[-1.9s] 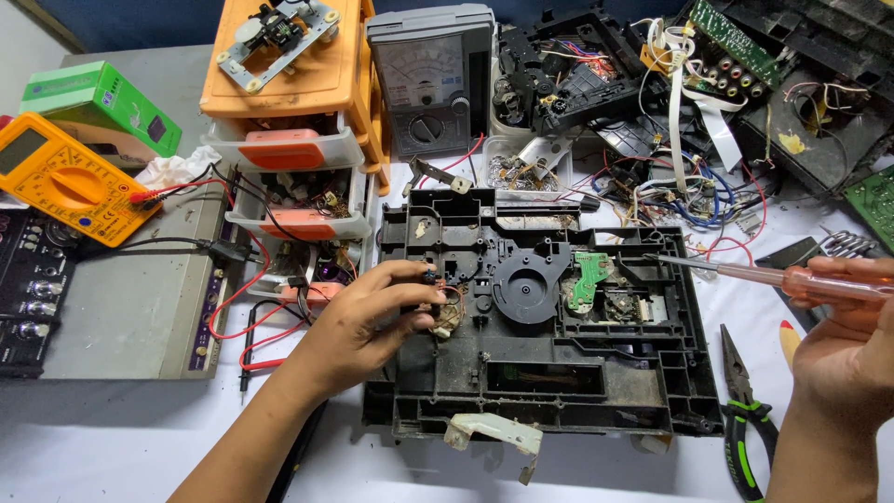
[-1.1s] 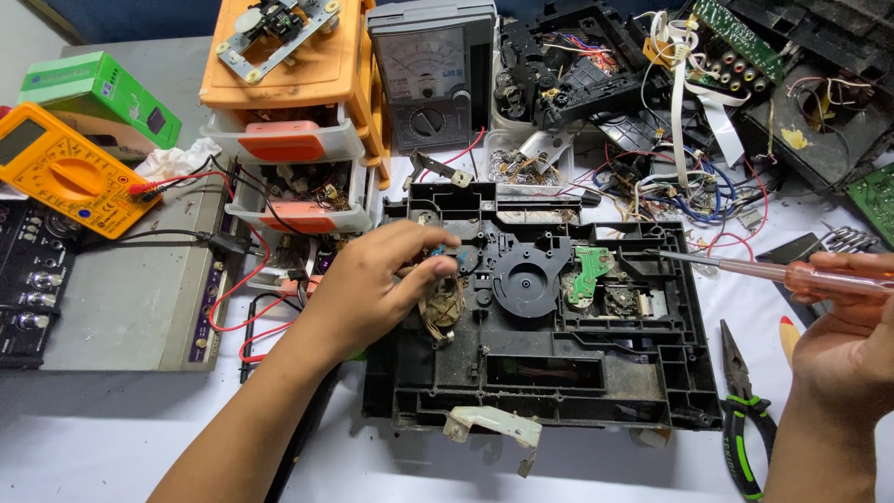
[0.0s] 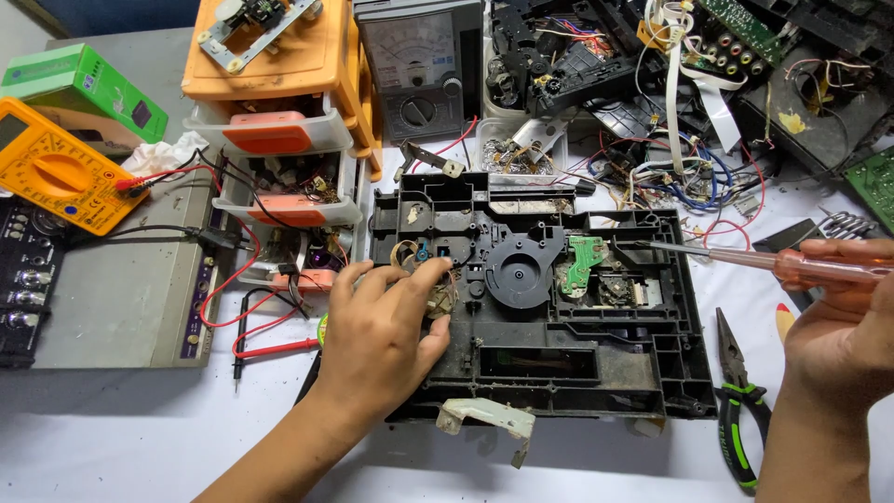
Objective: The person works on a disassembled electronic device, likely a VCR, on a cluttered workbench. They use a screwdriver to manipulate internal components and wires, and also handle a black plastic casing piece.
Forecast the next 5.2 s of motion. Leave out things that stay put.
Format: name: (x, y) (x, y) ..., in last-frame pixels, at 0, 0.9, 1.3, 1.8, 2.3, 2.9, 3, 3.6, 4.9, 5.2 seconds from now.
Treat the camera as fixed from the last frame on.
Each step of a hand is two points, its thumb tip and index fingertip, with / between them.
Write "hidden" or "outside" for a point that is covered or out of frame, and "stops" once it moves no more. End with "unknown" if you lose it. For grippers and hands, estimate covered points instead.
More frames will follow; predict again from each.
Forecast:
screwdriver with translucent orange handle: (792, 265) (789, 265) (788, 263) (785, 265) (780, 265) (791, 270) (795, 272) (797, 268) (802, 262) (812, 263)
small circuit board with blue switch and wires: (425, 257) (414, 263) (414, 251) (399, 268) (410, 293) (410, 295) (411, 295) (413, 265) stops
left hand: (440, 314)/(444, 265) (413, 287)/(411, 254) (387, 256)/(402, 231) (372, 277)/(400, 262) (365, 319)/(399, 315) (368, 314)/(397, 313) (366, 313)/(397, 312) (291, 290)/(291, 270) (403, 346)/(400, 321) (392, 329)/(389, 283)
right hand: (889, 269)/(841, 250) (885, 266)/(832, 248) (883, 264)/(831, 245) (881, 265)/(826, 248) (874, 267)/(818, 247) (879, 289)/(824, 247) (875, 286)/(824, 247) (868, 275)/(820, 248) outside/(847, 247) outside

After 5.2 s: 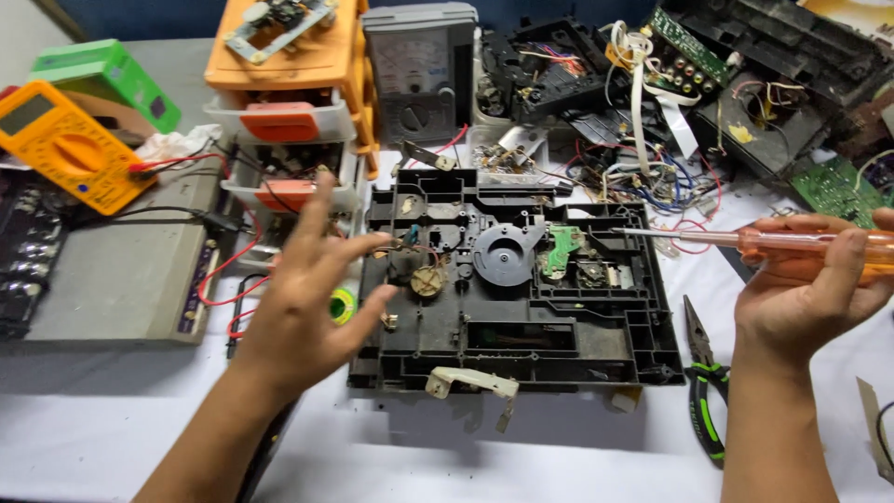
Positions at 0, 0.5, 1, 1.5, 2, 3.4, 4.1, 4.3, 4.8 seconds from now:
screwdriver with translucent orange handle: (757, 242) (765, 239) (773, 240) (783, 242) (780, 241) (778, 240) (773, 245) stops
left hand: (388, 289)/(386, 244) (391, 285)/(403, 264) (500, 297)/(507, 226) (509, 293)/(502, 227) (543, 268)/(550, 221) (563, 285)/(545, 234) (459, 299)/(476, 257) (480, 320)/(485, 268) (511, 297)/(503, 209)
right hand: (854, 230)/(871, 213) (857, 227)/(871, 214) (867, 229)/(879, 220) (875, 229)/(890, 218) (876, 226)/(888, 217) (875, 223)/(887, 215) (871, 225)/(878, 219) (870, 233)/(875, 225) (857, 234)/(828, 231)

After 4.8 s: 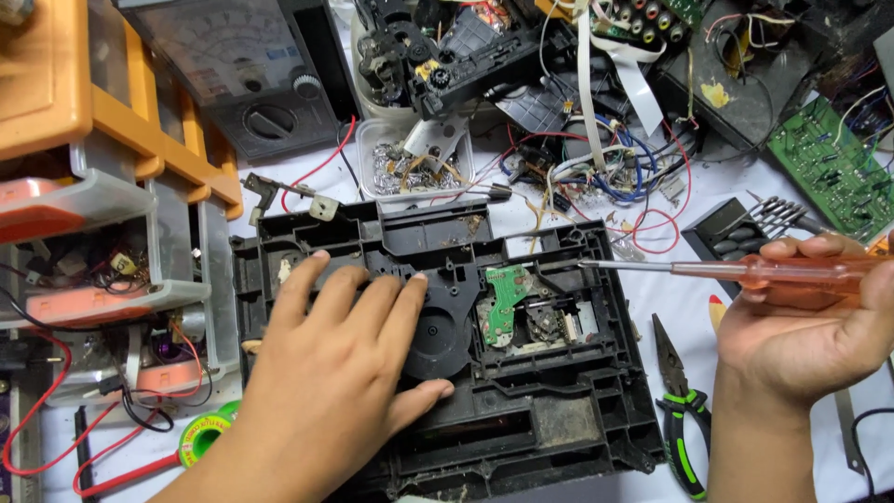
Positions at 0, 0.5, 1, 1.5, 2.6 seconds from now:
screwdriver with translucent orange handle: (761, 274) (784, 256) outside (657, 271) (640, 316)
left hand: (447, 391)/(418, 275) (227, 488)/(190, 443) outside outside/(240, 499) outside/(255, 450)
right hand: (880, 268)/(833, 248) (881, 274)/(848, 243) outside (649, 294)/(657, 240) (671, 345)/(611, 326)

